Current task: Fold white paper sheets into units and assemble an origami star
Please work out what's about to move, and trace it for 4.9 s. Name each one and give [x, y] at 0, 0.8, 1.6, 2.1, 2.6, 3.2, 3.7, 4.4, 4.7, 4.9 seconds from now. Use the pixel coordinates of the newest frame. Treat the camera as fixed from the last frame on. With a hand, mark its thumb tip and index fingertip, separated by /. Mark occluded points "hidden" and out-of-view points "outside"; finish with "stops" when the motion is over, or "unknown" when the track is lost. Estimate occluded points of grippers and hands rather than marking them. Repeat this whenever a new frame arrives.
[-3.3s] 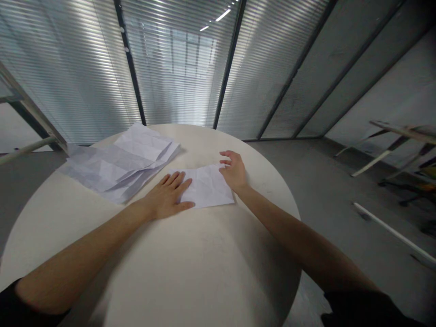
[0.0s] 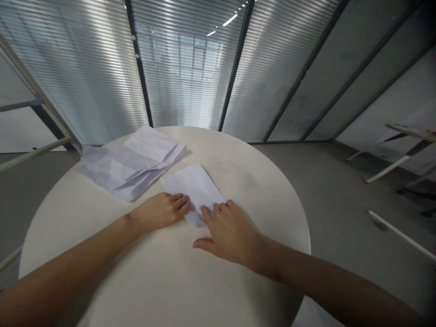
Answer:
folded white paper sheet: [194, 192] [188, 192] [191, 186] [182, 191] [184, 191] [178, 190] [184, 190] stops
left hand: [182, 210]/[188, 208] [166, 205]/[176, 202] [172, 193]/[179, 183] [176, 202]/[180, 182] [172, 202]/[174, 183] [172, 203]/[174, 183] unknown
right hand: [192, 247]/[203, 211] [210, 203]/[203, 196] [207, 187]/[203, 173] [179, 200]/[179, 178] [197, 197]/[192, 181] [178, 199]/[176, 179] [198, 197]/[194, 179] [185, 187]/[179, 167] [184, 177]/[183, 177] [189, 176]/[186, 179]

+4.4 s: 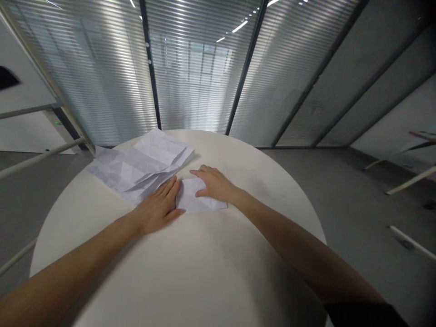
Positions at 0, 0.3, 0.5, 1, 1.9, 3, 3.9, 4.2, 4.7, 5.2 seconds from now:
folded white paper sheet: [196, 197] [193, 197] [194, 198] [206, 203] [197, 194] [195, 192] [197, 193] [197, 194] [198, 196] [197, 198]
left hand: [182, 211]/[181, 182] [181, 211]/[175, 175] [180, 204]/[181, 177] [183, 214]/[189, 188] [176, 197]/[189, 184] [187, 219]/[193, 212] [200, 246]/[209, 217] [193, 245]/[209, 222] [164, 229]/[199, 214] [181, 200]/[183, 184]
right hand: [196, 195]/[190, 173] [196, 185]/[194, 185] [201, 184]/[198, 187] [223, 202]/[219, 209] [214, 224]/[195, 219] [212, 202]/[216, 199] [217, 206]/[210, 200] [209, 212]/[211, 198] [205, 217]/[210, 193] [206, 219]/[205, 199]

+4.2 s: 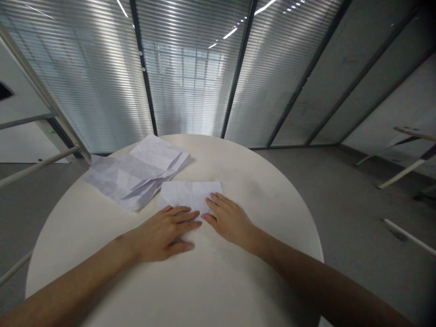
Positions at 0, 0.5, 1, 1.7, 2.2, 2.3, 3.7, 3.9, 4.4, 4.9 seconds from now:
folded white paper sheet: [191, 198] [193, 200] [192, 202] [194, 203] [193, 204] [192, 204] [199, 212] stops
left hand: [189, 248]/[203, 225] [160, 234]/[194, 218] [176, 205]/[178, 189] [191, 216]/[179, 213] [198, 226]/[185, 206] [197, 225]/[185, 205] [185, 207]/[190, 192] [184, 211]/[189, 210] [189, 216]/[192, 217] [185, 212]/[184, 214]
right hand: [204, 215]/[206, 201] [200, 220]/[205, 196] [201, 222]/[200, 203] [201, 222]/[202, 208] [199, 223]/[198, 201] [199, 222]/[193, 201] [213, 206]/[204, 193] [214, 212]/[208, 209] [206, 216]/[205, 213] [219, 212]/[218, 213]

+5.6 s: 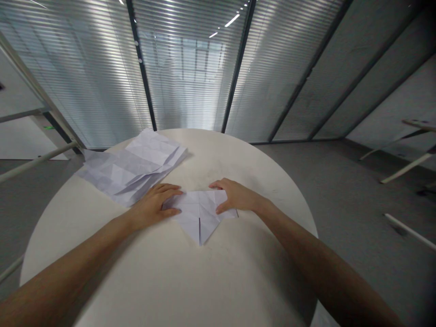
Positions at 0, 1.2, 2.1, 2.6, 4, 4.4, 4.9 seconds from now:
folded white paper sheet: [200, 212] [189, 194] [192, 194] [194, 194] [185, 179] [193, 184] [195, 186]
left hand: [178, 210]/[183, 194] [163, 194]/[170, 198] [172, 197]/[180, 185] [173, 210]/[187, 204] [197, 188]/[195, 185] [202, 197]/[192, 197] [199, 198]/[195, 203]
right hand: [217, 213]/[210, 187] [213, 198]/[206, 201] [214, 197]/[206, 188] [215, 210]/[206, 206] [189, 212]/[190, 187] [193, 210]/[192, 189] [194, 209]/[194, 185]

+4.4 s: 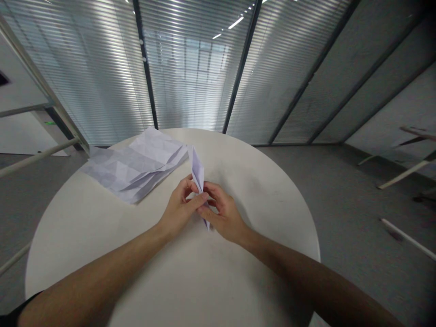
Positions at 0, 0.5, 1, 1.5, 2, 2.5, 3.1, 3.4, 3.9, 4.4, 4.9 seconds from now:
folded white paper sheet: [199, 182] [201, 184] [202, 188] [212, 192] [215, 197] [210, 196] [204, 210] [205, 210] [200, 213] stops
left hand: [208, 195]/[197, 195] [205, 195]/[200, 201] [210, 200]/[205, 198] [206, 201]/[204, 204] [197, 201]/[193, 213] [188, 189]/[187, 186] [191, 205]/[194, 204] [187, 212]/[197, 204] [189, 212]/[194, 210] [180, 215]/[191, 219] [186, 221]/[190, 219]
right hand: [199, 207]/[198, 187] [200, 206]/[200, 183] [201, 208]/[202, 183] [212, 196]/[211, 187] [224, 189]/[222, 186] [221, 188]/[220, 188] [216, 207]/[210, 204] [222, 210]/[216, 210] [216, 219]/[210, 218] [208, 225]/[199, 224] [210, 229]/[199, 233]

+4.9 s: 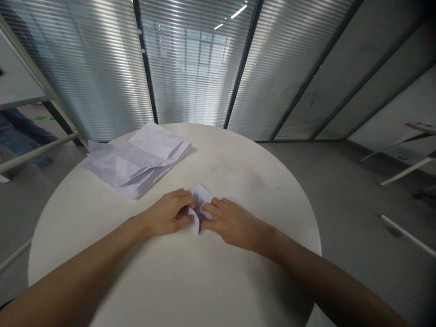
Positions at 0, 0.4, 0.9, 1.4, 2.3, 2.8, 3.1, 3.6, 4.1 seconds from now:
folded white paper sheet: [200, 207] [204, 210] [205, 209] [204, 209] [203, 210] [204, 204] [202, 192] [201, 196] [202, 200]
left hand: [188, 216]/[192, 215] [198, 221]/[203, 217] [199, 230]/[204, 217] [197, 213]/[202, 208] [191, 203]/[197, 200] [191, 196]/[194, 188] [187, 198]/[192, 200] [189, 200]/[196, 196] [199, 210]/[197, 199]
right hand: [213, 225]/[201, 228] [215, 224]/[209, 212] [212, 230]/[207, 207] [212, 210]/[213, 210] [211, 205]/[210, 193] [214, 197]/[215, 197] [219, 192]/[212, 194] [214, 195]/[214, 194] [212, 199]/[200, 192]

